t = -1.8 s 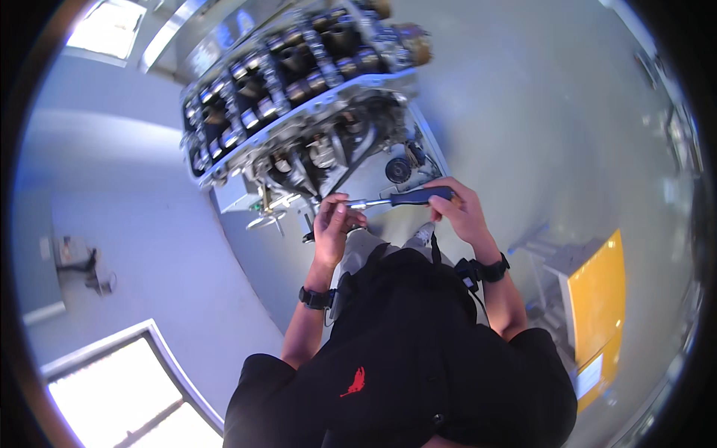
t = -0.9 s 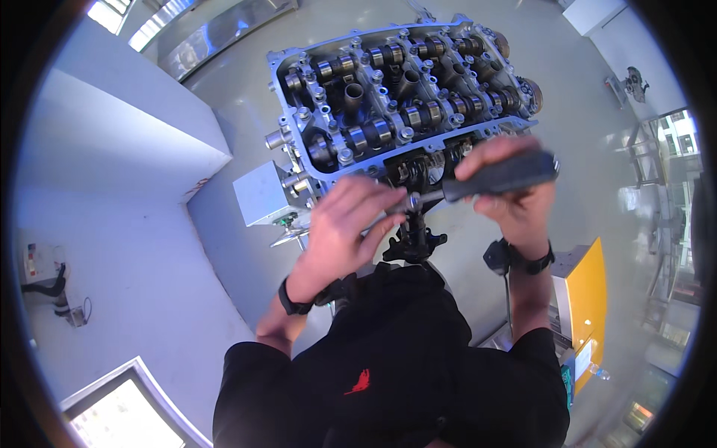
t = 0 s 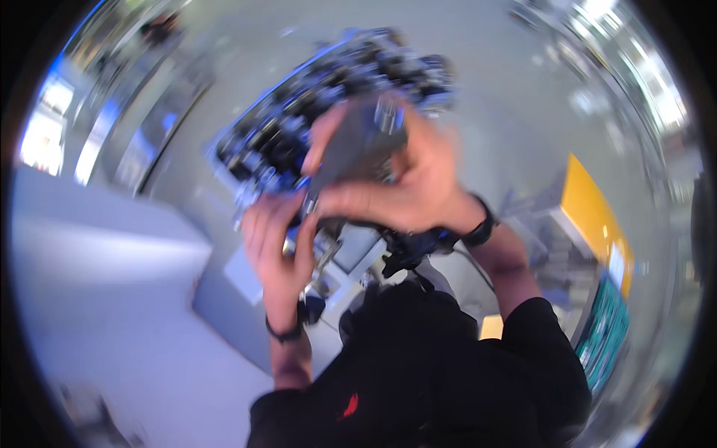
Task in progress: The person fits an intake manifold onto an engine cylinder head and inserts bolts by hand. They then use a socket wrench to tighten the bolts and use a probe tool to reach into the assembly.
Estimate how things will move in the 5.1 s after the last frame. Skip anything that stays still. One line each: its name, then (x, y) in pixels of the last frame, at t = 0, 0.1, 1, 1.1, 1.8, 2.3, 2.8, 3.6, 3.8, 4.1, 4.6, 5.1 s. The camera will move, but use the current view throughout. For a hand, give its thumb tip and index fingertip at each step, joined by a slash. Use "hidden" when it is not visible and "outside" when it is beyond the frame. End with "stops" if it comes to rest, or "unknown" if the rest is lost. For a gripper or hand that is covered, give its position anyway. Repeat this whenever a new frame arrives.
dark-handled socket driver: (342, 162) (381, 210) (488, 361) (489, 368) (512, 359) (529, 393) (520, 427) outside outside outside (332, 444) (225, 387)
dipstick tube with yellow ring handle: hidden hidden hidden hidden hidden outside outside outside outside outside (341, 440) (236, 391)
left hand: (314, 215)/(300, 200) (343, 241)/(334, 221) (455, 372)/(456, 370) (459, 378)/(456, 378) (511, 364)/(500, 359) (526, 398)/(515, 400) (517, 431)/(511, 431) outside outside outside (341, 444)/(341, 442) (231, 383)/(234, 384)
right hand: (328, 204)/(323, 141) (383, 239)/(386, 176) (499, 376)/(501, 365) (500, 383)/(500, 373) (519, 396)/(518, 389) outside outside outside outside outside (450, 410)/(453, 407) (368, 359)/(371, 361)

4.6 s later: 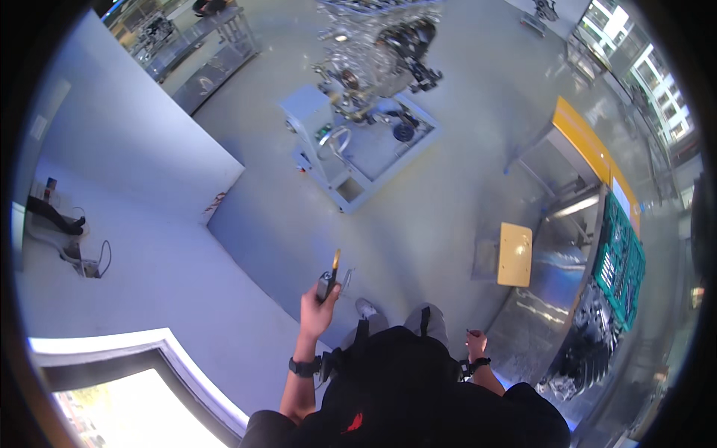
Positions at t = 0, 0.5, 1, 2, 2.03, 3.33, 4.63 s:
dark-handled socket driver: (324, 287) (216, 207) (212, 105) (284, 15) (286, 14) (328, 4) outside
dipstick tube with yellow ring handle: (338, 280) (227, 211) (219, 104) (302, 14) (305, 13) (330, 26) (380, 12)
left hand: (338, 285)/(337, 288) (226, 201)/(228, 206) (217, 104)/(217, 108) (288, 16)/(290, 14) (291, 15)/(293, 13) (331, 9)/(334, 7) outside
right hand: (468, 331)/(471, 329) (377, 239)/(380, 244) (330, 193)/(332, 196) (306, 73)/(302, 75) (306, 71)/(303, 73) (355, 44)/(350, 48) (376, 33)/(377, 44)

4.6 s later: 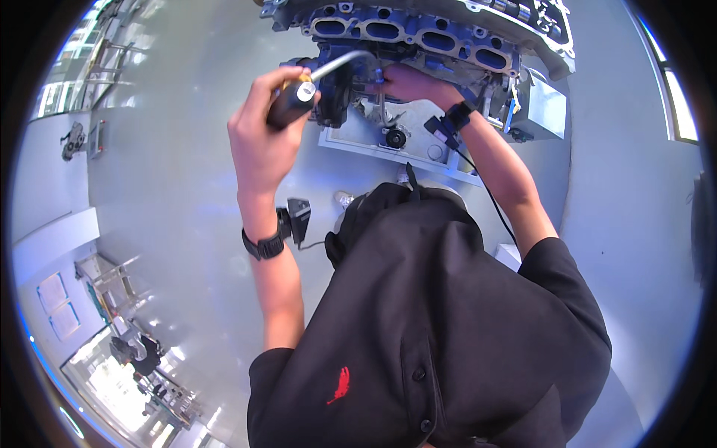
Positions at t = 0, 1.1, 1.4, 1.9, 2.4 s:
dark-handled socket driver: (291, 105) (256, 127) (304, 110) (324, 88) (331, 89)
left hand: (313, 90)/(301, 68) (284, 92)/(264, 80) (322, 89)/(305, 76) (334, 82)/(322, 66) (322, 81)/(336, 58)
right hand: (370, 89)/(381, 86) (371, 116)/(376, 109) (376, 108)/(378, 103) (379, 103)/(383, 99) (380, 102)/(385, 99)

